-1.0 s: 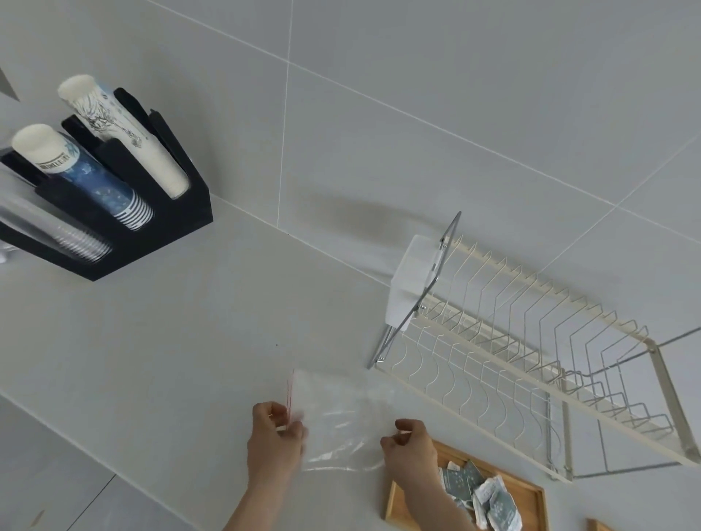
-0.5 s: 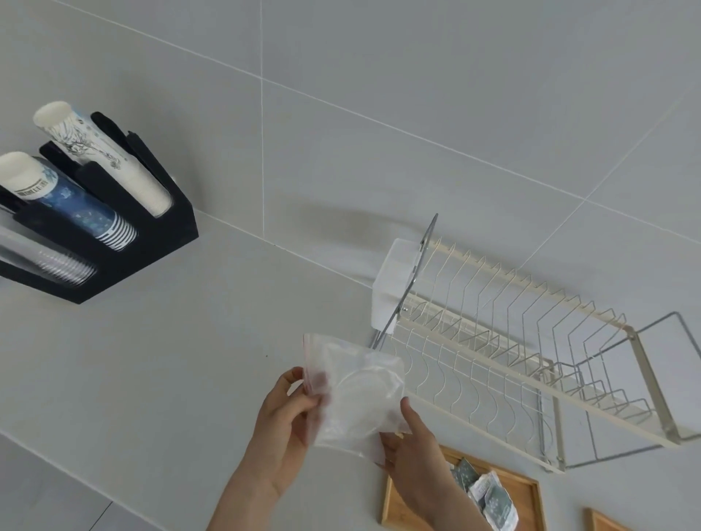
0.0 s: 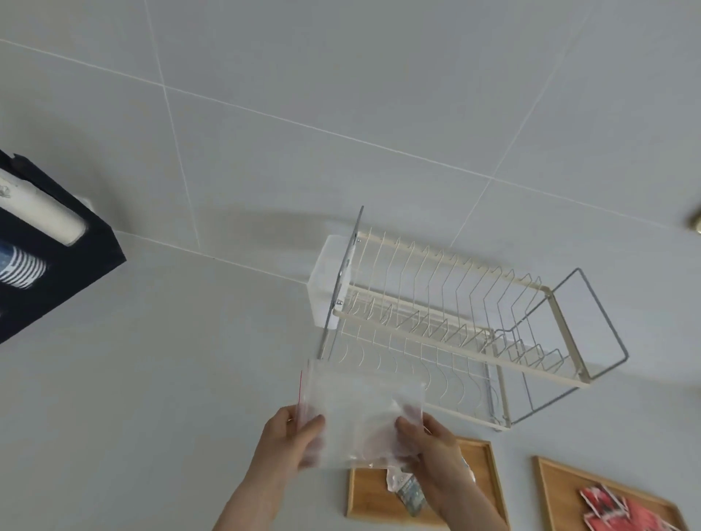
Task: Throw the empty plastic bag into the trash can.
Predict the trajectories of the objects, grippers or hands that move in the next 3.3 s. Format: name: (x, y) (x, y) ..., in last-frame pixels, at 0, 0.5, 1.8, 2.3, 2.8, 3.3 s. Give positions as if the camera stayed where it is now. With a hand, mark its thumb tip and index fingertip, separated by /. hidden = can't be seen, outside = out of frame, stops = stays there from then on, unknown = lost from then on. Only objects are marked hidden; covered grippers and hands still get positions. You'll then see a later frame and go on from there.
clear plastic zip bag: (360, 416) (432, 439) outside outside outside outside
left hand: (327, 421)/(319, 417) (380, 441)/(383, 425) outside outside outside outside
right hand: (394, 429)/(395, 419) (476, 469)/(473, 461) outside outside outside outside

